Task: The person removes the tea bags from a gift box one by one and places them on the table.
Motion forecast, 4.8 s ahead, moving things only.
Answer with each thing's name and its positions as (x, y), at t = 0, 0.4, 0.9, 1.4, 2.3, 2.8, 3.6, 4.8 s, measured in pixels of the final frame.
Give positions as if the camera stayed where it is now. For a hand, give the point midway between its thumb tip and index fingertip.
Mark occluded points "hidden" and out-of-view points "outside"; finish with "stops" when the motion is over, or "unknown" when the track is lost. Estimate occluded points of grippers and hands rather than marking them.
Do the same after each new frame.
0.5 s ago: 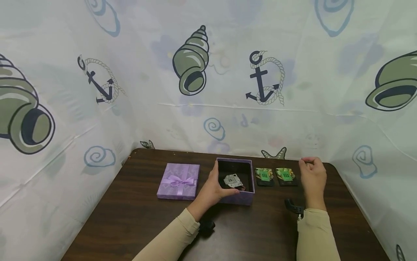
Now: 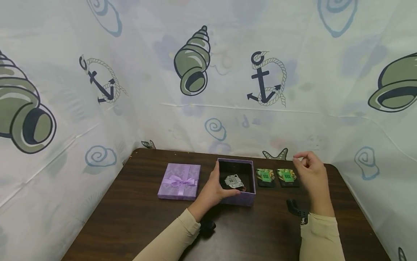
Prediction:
right hand: (287, 157) (264, 162) (241, 167) (226, 173) (227, 174) (227, 176) (225, 180) (221, 174)

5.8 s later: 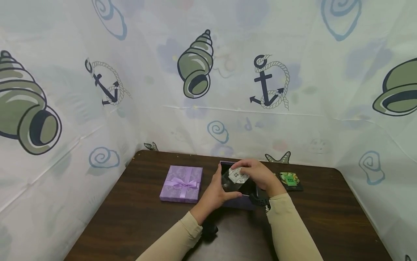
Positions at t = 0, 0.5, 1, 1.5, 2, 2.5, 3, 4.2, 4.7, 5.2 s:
white and black tea bag: (237, 178) (246, 174) (274, 164) (314, 163) (322, 172) (317, 181) (315, 185) stops
right hand: (230, 169) (238, 165) (272, 157) (309, 158) (319, 171) (319, 180) (316, 186) (319, 185) (319, 170) (294, 159)

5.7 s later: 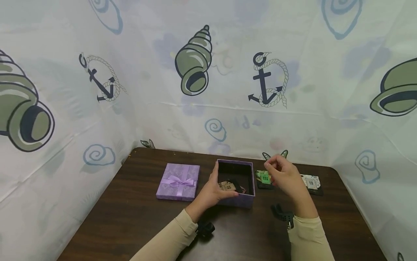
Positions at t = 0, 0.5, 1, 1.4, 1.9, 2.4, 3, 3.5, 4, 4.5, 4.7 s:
beige and black tea bag: (229, 186) (229, 186) (229, 186) (229, 186) (227, 187) (226, 186) (226, 185) (226, 184) (228, 181) (231, 176) (235, 180)
right hand: (259, 164) (233, 167) (223, 172) (221, 175) (221, 177) (221, 179) (222, 180) (223, 179) (226, 173) (230, 168) (232, 169)

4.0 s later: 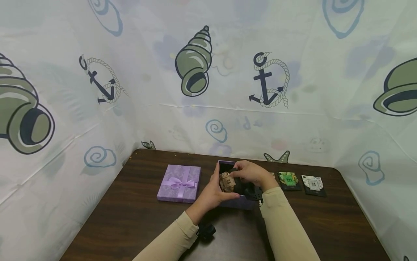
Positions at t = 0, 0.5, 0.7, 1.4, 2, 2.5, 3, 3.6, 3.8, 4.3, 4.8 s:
beige and black tea bag: (229, 182) (232, 177) (236, 181) (245, 178) (261, 180) (278, 190) (273, 204) stops
right hand: (227, 174) (232, 170) (233, 170) (243, 171) (259, 177) (278, 184) (271, 200) (270, 203) (269, 203) (269, 203) (276, 198)

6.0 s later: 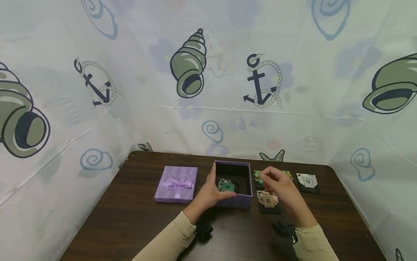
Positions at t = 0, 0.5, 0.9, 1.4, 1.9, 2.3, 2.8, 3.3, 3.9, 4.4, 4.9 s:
right hand: (254, 177) (234, 170) (223, 170) (219, 171) (217, 175) (216, 179) (217, 182) (216, 179) (219, 177) (221, 176) (224, 174)

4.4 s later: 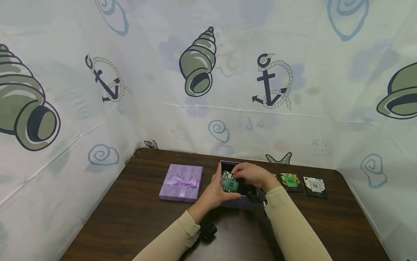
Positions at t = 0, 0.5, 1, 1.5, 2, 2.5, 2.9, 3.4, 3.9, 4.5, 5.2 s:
teal and black tea bag: (230, 182) (233, 181) (242, 179) (250, 176) (257, 181) (276, 192) (296, 198) (304, 207) (302, 207) (299, 206) (298, 206)
right hand: (227, 176) (230, 174) (235, 174) (245, 169) (254, 174) (274, 183) (293, 189) (299, 200) (296, 204) (294, 205) (292, 204)

